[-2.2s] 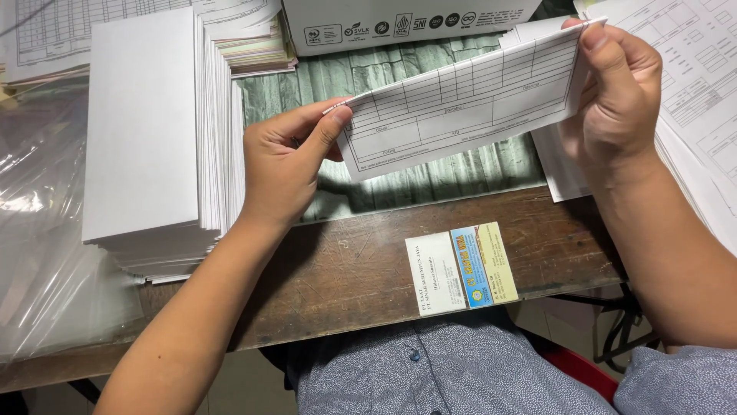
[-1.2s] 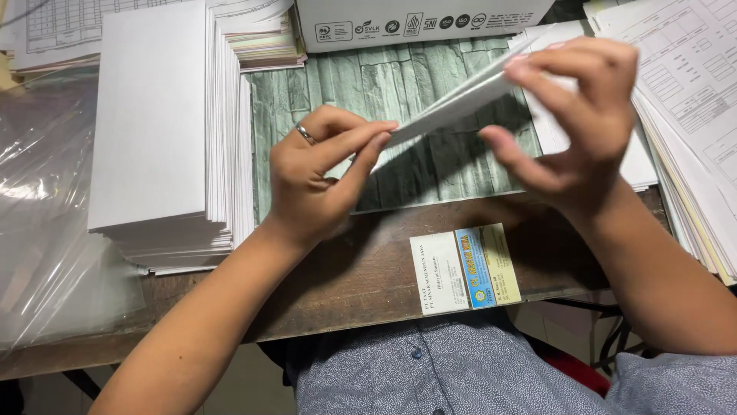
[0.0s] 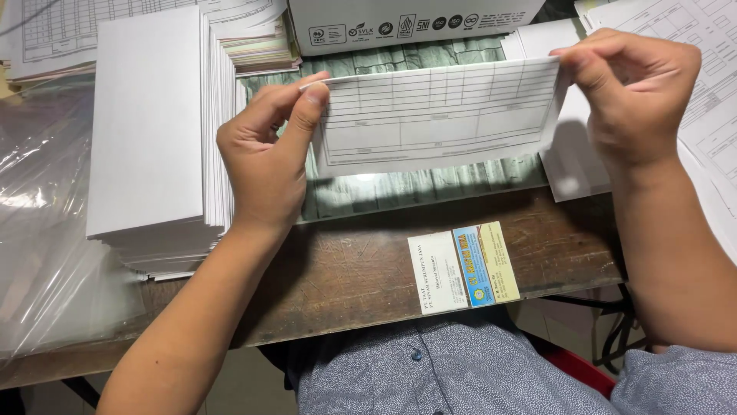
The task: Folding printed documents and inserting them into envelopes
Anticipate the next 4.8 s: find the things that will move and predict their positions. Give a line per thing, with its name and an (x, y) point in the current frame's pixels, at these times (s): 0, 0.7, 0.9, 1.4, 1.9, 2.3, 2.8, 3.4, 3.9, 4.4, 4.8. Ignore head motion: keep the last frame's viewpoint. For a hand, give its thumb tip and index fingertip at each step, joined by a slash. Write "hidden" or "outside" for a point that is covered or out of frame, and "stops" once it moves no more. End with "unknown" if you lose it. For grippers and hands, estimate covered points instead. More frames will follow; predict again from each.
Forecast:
folded printed form: (438, 118) (437, 153) (439, 161) (437, 225) (415, 248) (413, 259) (422, 243) (484, 103) (451, 120) (484, 68) (461, 102)
white envelope: (570, 124) (570, 124) (570, 124) (577, 96) (507, 94) (439, 157) (417, 164) (434, 165) (424, 177) (424, 171) (398, 206)
left hand: (318, 93)/(325, 82) (407, 177)/(393, 102) (418, 210)/(413, 150) (425, 239)/(429, 210) (412, 263)/(419, 212) (409, 276)/(423, 218) (416, 231)/(418, 211) (421, 212)/(427, 177) (407, 205)/(419, 189) (420, 228)/(434, 201) (439, 252)/(420, 189)
right hand: (566, 47)/(560, 56) (501, 106)/(505, 57) (533, 106)/(561, 49) (584, 86)/(580, 42) (565, 62)/(542, 32) (444, 111)/(423, 88) (453, 202)/(437, 174) (544, 79)/(525, 89) (501, 122)/(504, 116) (515, 104)/(498, 80) (486, 127)/(474, 104)

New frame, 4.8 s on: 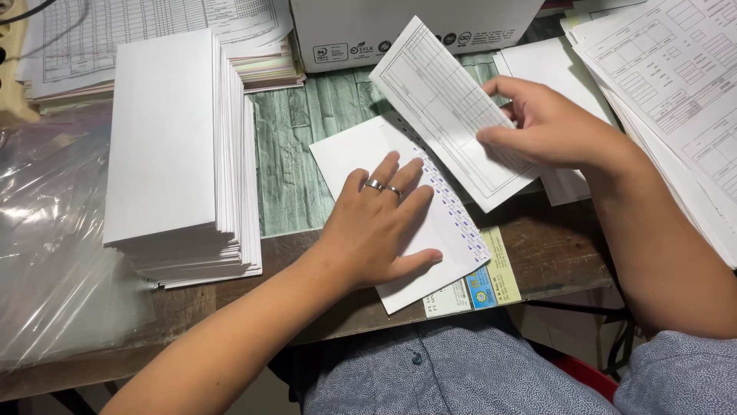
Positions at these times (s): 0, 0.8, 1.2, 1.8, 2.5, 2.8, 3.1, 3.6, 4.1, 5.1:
folded printed form: (456, 113) (468, 166) (479, 164) (482, 163) (482, 163) (469, 168) (465, 168) (463, 147) (439, 172) (395, 157)
white envelope: (398, 212) (402, 214) (403, 214) (402, 214) (394, 219) (385, 223) (384, 220) (383, 223) (403, 217) (377, 201)
left hand: (439, 256)/(419, 196) (452, 258)/(432, 203) (454, 262)/(423, 199) (452, 261)/(422, 206) (430, 229)/(424, 200) (436, 269)/(415, 215) (439, 255)/(413, 217) (439, 230)/(425, 222) (469, 251)/(444, 233) (443, 199)/(419, 194)
right hand: (480, 136)/(468, 115) (455, 146)/(441, 140) (458, 139)/(450, 136) (461, 140)/(452, 134) (459, 141)/(444, 134) (456, 148)/(440, 141) (454, 148)/(438, 140) (447, 137)/(429, 126) (431, 154)/(409, 127) (436, 175)/(403, 155)

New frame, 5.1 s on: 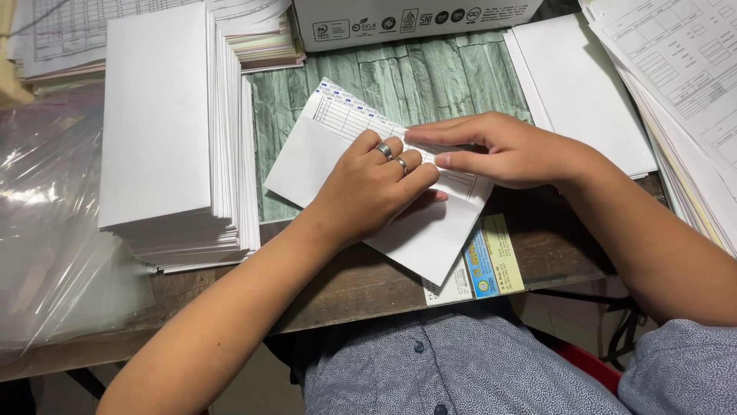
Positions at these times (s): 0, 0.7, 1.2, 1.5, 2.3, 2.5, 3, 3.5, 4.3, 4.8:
folded printed form: (397, 141) (384, 132) (373, 126) (373, 125) (341, 128) (337, 128) hidden hidden hidden hidden
white envelope: (378, 187) (365, 172) (356, 167) (358, 167) (357, 164) (357, 167) (391, 151) (402, 146) (408, 118) (417, 98)
left hand: (446, 185)/(422, 179) (431, 164)/(405, 162) (425, 159)/(400, 158) (423, 153)/(399, 156) (428, 151)/(407, 154) (425, 155)/(407, 156) (419, 163)/(408, 115) (403, 140)/(374, 130) (390, 118)/(389, 127) (370, 105)/(274, 38)
right hand: (440, 160)/(406, 138) (453, 140)/(428, 111) (437, 143)/(409, 104) (433, 144)/(406, 115) (434, 142)/(410, 157) (437, 144)/(410, 153) (470, 106)/(444, 95) (499, 101)/(459, 89) (519, 96)/(491, 79) (539, 73)/(508, 60)

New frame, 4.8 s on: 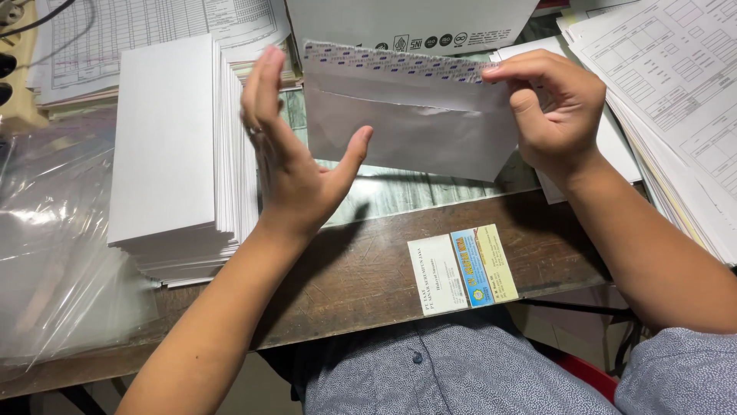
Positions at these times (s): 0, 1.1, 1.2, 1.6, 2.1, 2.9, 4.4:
white envelope: (409, 115) (431, 170) (432, 178) (422, 172) (391, 119) (188, 121) (147, 147)
left hand: (365, 123)/(276, 64) (350, 126)/(349, 107) (357, 130)/(357, 112) (341, 145)/(344, 114) (433, 203)/(418, 158) (117, 117)/(126, 100) (70, 207)/(82, 152)
right hand: (520, 91)/(492, 79) (496, 138)/(456, 104) (493, 172)/(453, 161) (484, 164)/(455, 162) (456, 220)/(435, 179) (273, 20)/(278, 38) (163, 10)/(154, 25)

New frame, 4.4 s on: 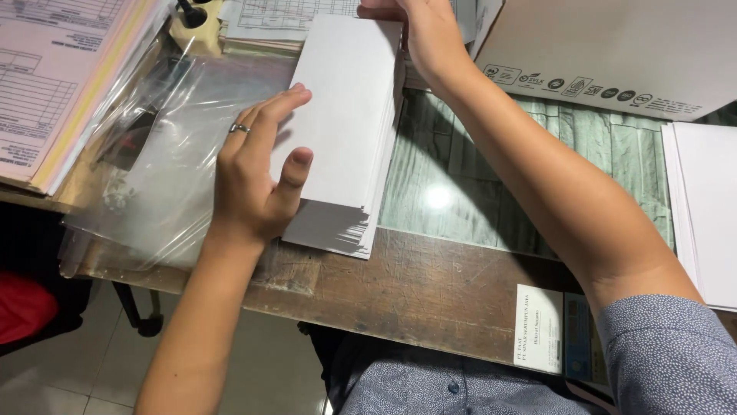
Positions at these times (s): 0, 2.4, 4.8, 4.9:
left hand: (301, 152)/(304, 101) outside (584, 292)/(594, 266) (584, 291)/(604, 261)
right hand: outside (484, 158)/(475, 151) outside outside

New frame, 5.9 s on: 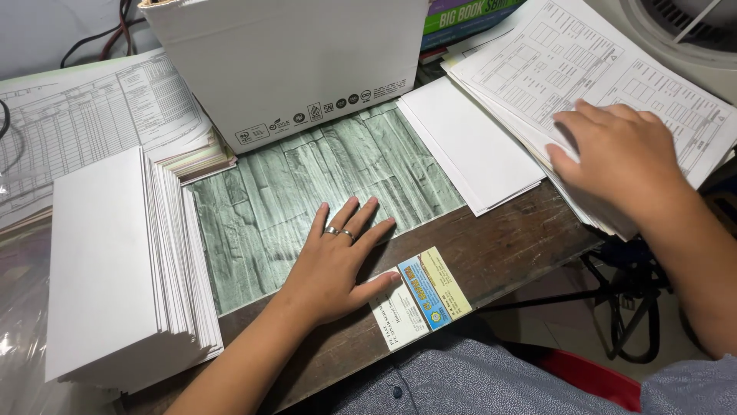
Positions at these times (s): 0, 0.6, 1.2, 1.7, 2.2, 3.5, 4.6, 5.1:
printed form sheet with small boxes: (599, 98) (591, 101) (519, 115) (302, 148) (328, 194) (301, 259) (341, 287) (347, 285)
left hand: (398, 276)/(393, 222) (398, 275)/(393, 220) (406, 283)/(400, 210) (420, 280)/(425, 230) (410, 324)/(385, 249) (315, 236)/(303, 228) (339, 230)/(308, 256) (345, 232)/(320, 262)
right hand: (548, 148)/(557, 112) (553, 125)/(548, 120) (559, 100)/(559, 104) (364, 108)/(360, 104) (366, 137)/(362, 121) (342, 165)/(326, 180) (336, 181)/(330, 196) (335, 184)/(327, 195)

